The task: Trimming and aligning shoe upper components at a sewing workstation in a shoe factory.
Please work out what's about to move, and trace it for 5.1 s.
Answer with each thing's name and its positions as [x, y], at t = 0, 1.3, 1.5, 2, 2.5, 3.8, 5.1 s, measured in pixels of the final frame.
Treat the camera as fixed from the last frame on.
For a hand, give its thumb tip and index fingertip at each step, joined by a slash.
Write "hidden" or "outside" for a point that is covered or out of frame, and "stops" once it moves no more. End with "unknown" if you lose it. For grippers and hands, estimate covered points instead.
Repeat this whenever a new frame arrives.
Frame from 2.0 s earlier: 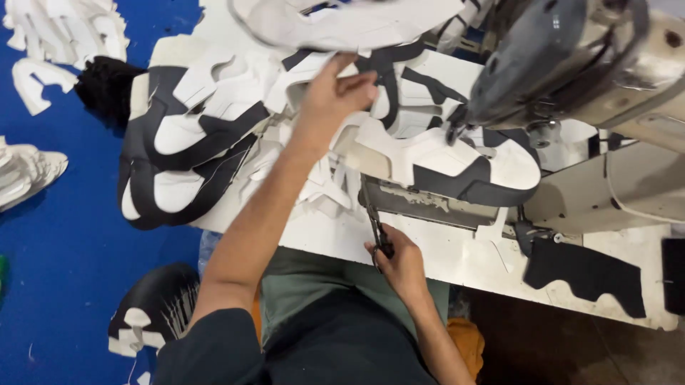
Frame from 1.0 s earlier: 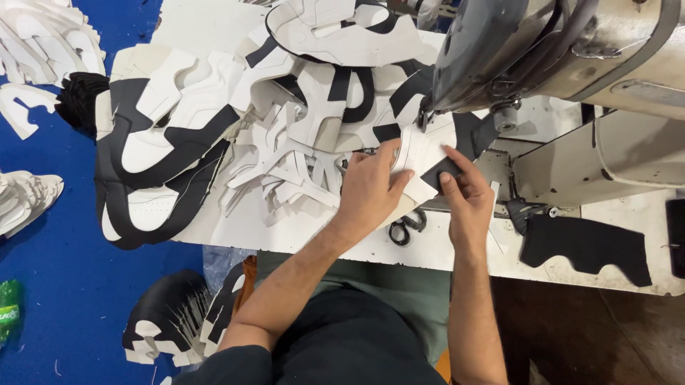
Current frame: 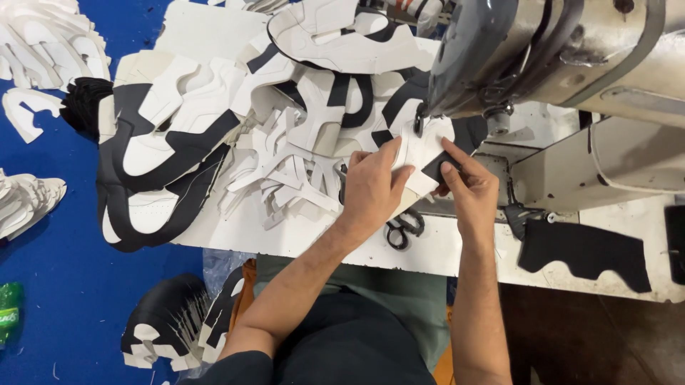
black and white shoe upper: [428, 150] [423, 143] [420, 137] [419, 130] [424, 131] [433, 129] [436, 135]
left hand: [412, 170]/[400, 142] [405, 159]/[395, 135] [407, 149]/[398, 124] [410, 138]/[401, 115] [405, 135]/[398, 112] [406, 123]/[412, 93] [410, 133]/[406, 140]
right hand: [442, 164]/[446, 143] [437, 158]/[443, 134] [439, 147]/[443, 124] [443, 136]/[444, 120] [436, 141]/[440, 122] [438, 143]/[450, 119] [433, 154]/[455, 128]

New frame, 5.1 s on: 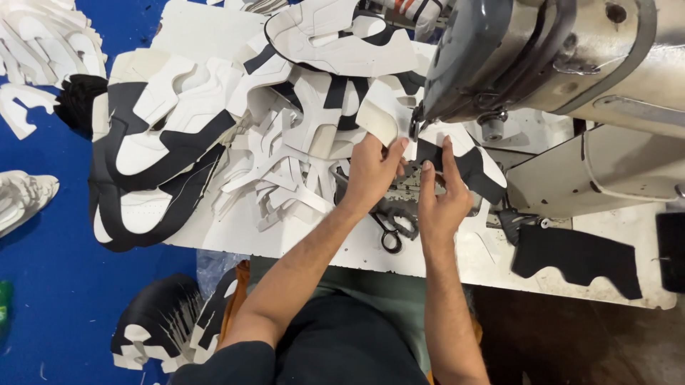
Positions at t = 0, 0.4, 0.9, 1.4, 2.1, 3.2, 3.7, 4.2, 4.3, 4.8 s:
black and white shoe upper: [430, 144] [428, 144] [418, 144] [427, 145] [423, 136] [396, 135] stops
black and white shoe upper: [168, 121] [168, 121] [168, 121] [168, 121] [168, 121] [168, 121] [96, 116] [399, 222] [396, 227] [391, 230]
left hand: [405, 142]/[401, 148] [400, 138]/[400, 144] [406, 144]/[401, 148] [402, 143]/[402, 148] [401, 136]/[396, 139] [250, 134]/[231, 127] [119, 146]/[79, 135] [355, 275]/[361, 244] [370, 279]/[377, 246] [285, 176]/[279, 160]
right hand: [427, 163]/[449, 138] [426, 160]/[449, 133] [422, 167]/[448, 138] [432, 172]/[442, 146] [431, 183]/[443, 143] [425, 230]/[423, 216] [390, 255]/[381, 249] [460, 266]/[492, 247] [465, 270]/[486, 251] [388, 252]/[388, 237]

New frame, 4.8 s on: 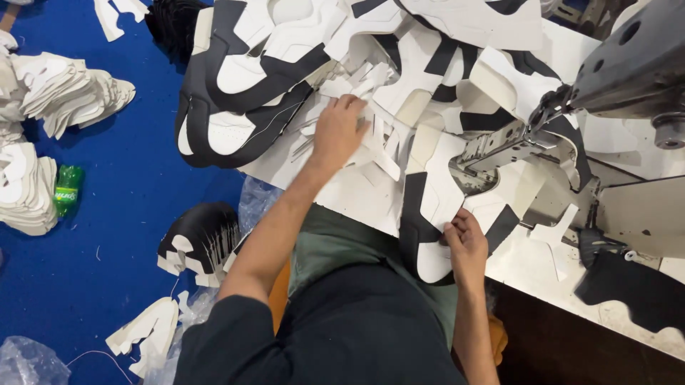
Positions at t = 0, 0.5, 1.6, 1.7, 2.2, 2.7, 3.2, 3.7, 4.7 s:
white Y-shaped overlay piece: hidden [337, 114] [439, 162] [420, 157] [431, 199] [448, 203] [420, 157] [455, 248] [448, 211]
left hand: [366, 122]/[364, 103] [327, 110]/[332, 102] [425, 170]/[420, 157] [413, 168]/[407, 149] [410, 188]/[416, 179] [433, 194]/[433, 186] [404, 165]/[401, 158] [440, 240]/[445, 231] [428, 206]/[423, 205]
right hand: [448, 224]/[450, 209] [449, 229]/[446, 213] [468, 220]/[449, 213] [454, 221]/[447, 218] [462, 218]/[451, 212] [461, 221]/[449, 210] [442, 231]/[449, 210] [452, 222]/[444, 213] [452, 225]/[451, 223]

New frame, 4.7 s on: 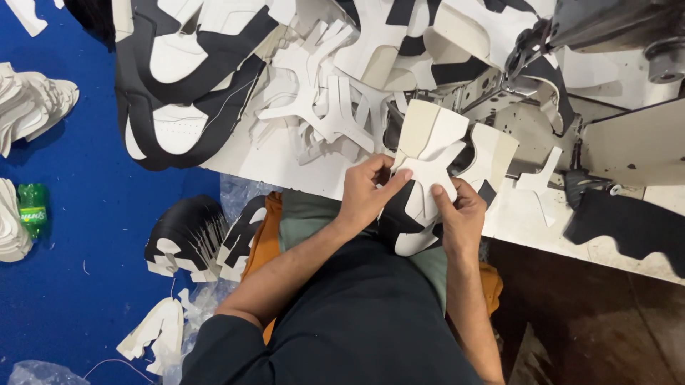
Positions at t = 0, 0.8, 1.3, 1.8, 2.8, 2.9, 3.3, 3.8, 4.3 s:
black and white shoe upper: [441, 176] [449, 179] [447, 177] [441, 173] [452, 175] stops
white Y-shaped overlay piece: [430, 173] [434, 178] [433, 165] [436, 158] [450, 164] stops
left hand: [408, 172]/[403, 171] [410, 176]/[405, 171] [401, 169]/[400, 164] [413, 167]/[407, 161] [428, 183]/[424, 171] [428, 181]/[425, 169] [426, 176]/[421, 173] [421, 177]/[421, 170] [422, 176]/[416, 176]
right hand: [436, 187]/[435, 184] [464, 147]/[452, 154] [425, 187]/[447, 156] [445, 180]/[449, 159] [459, 186]/[458, 171] [458, 187]/[457, 173] [458, 188]/[457, 177] stops

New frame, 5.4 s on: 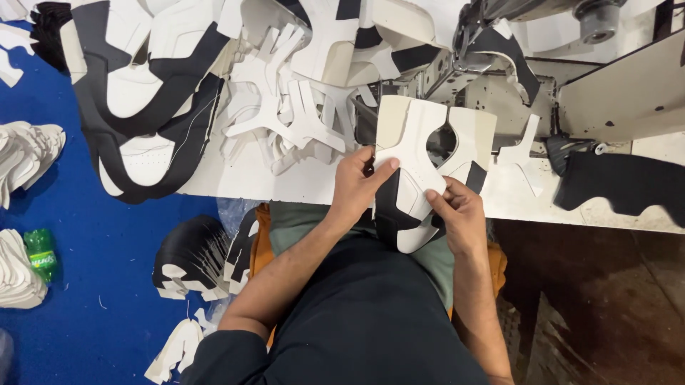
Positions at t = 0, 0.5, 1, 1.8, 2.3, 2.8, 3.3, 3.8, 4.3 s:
left hand: [396, 162]/[392, 162] [398, 166]/[392, 163] [396, 168]/[394, 166] [389, 161]/[387, 161] [390, 163]/[389, 160] [400, 166]/[388, 170] [394, 165]/[393, 161] [389, 160]/[376, 168] [391, 151]/[394, 138]
right hand: [429, 193]/[428, 179] [431, 192]/[430, 182] [434, 193]/[433, 181] [438, 182]/[426, 176] [426, 189]/[424, 178] [438, 192]/[438, 178] [432, 188]/[429, 178] [437, 184]/[428, 176] [431, 196]/[433, 184]

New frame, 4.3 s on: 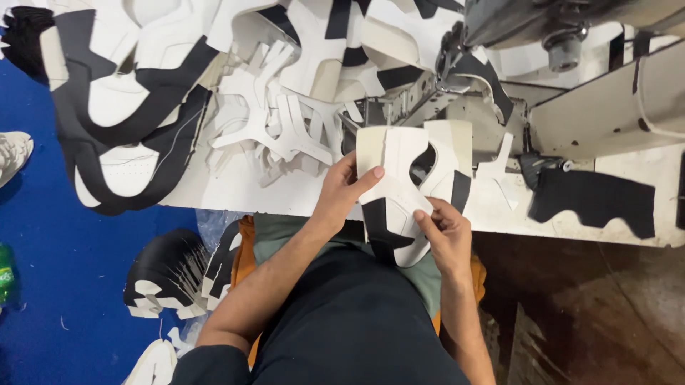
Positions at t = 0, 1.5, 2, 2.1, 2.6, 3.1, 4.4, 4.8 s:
black and white shoe upper: [407, 190] [412, 191] [419, 165] [419, 163] [420, 158] [425, 147] [418, 115] [417, 111]
white Y-shaped overlay piece: [397, 184] [402, 179] [420, 135] [418, 132] [421, 125] [426, 110] [440, 83] [435, 86]
left hand: [380, 170]/[382, 157] [397, 148]/[397, 139] [421, 93]/[424, 89] [420, 91]/[421, 86] [408, 111]/[401, 98] [408, 99]/[413, 86] [436, 90]/[416, 29] [431, 95]/[413, 53]
right hand: [417, 212]/[419, 201] [421, 214]/[425, 203] [439, 176]/[442, 162] [437, 175]/[441, 160] [440, 168]/[441, 155] [449, 150]/[450, 134] [433, 114]/[426, 116] [445, 134]/[431, 119]

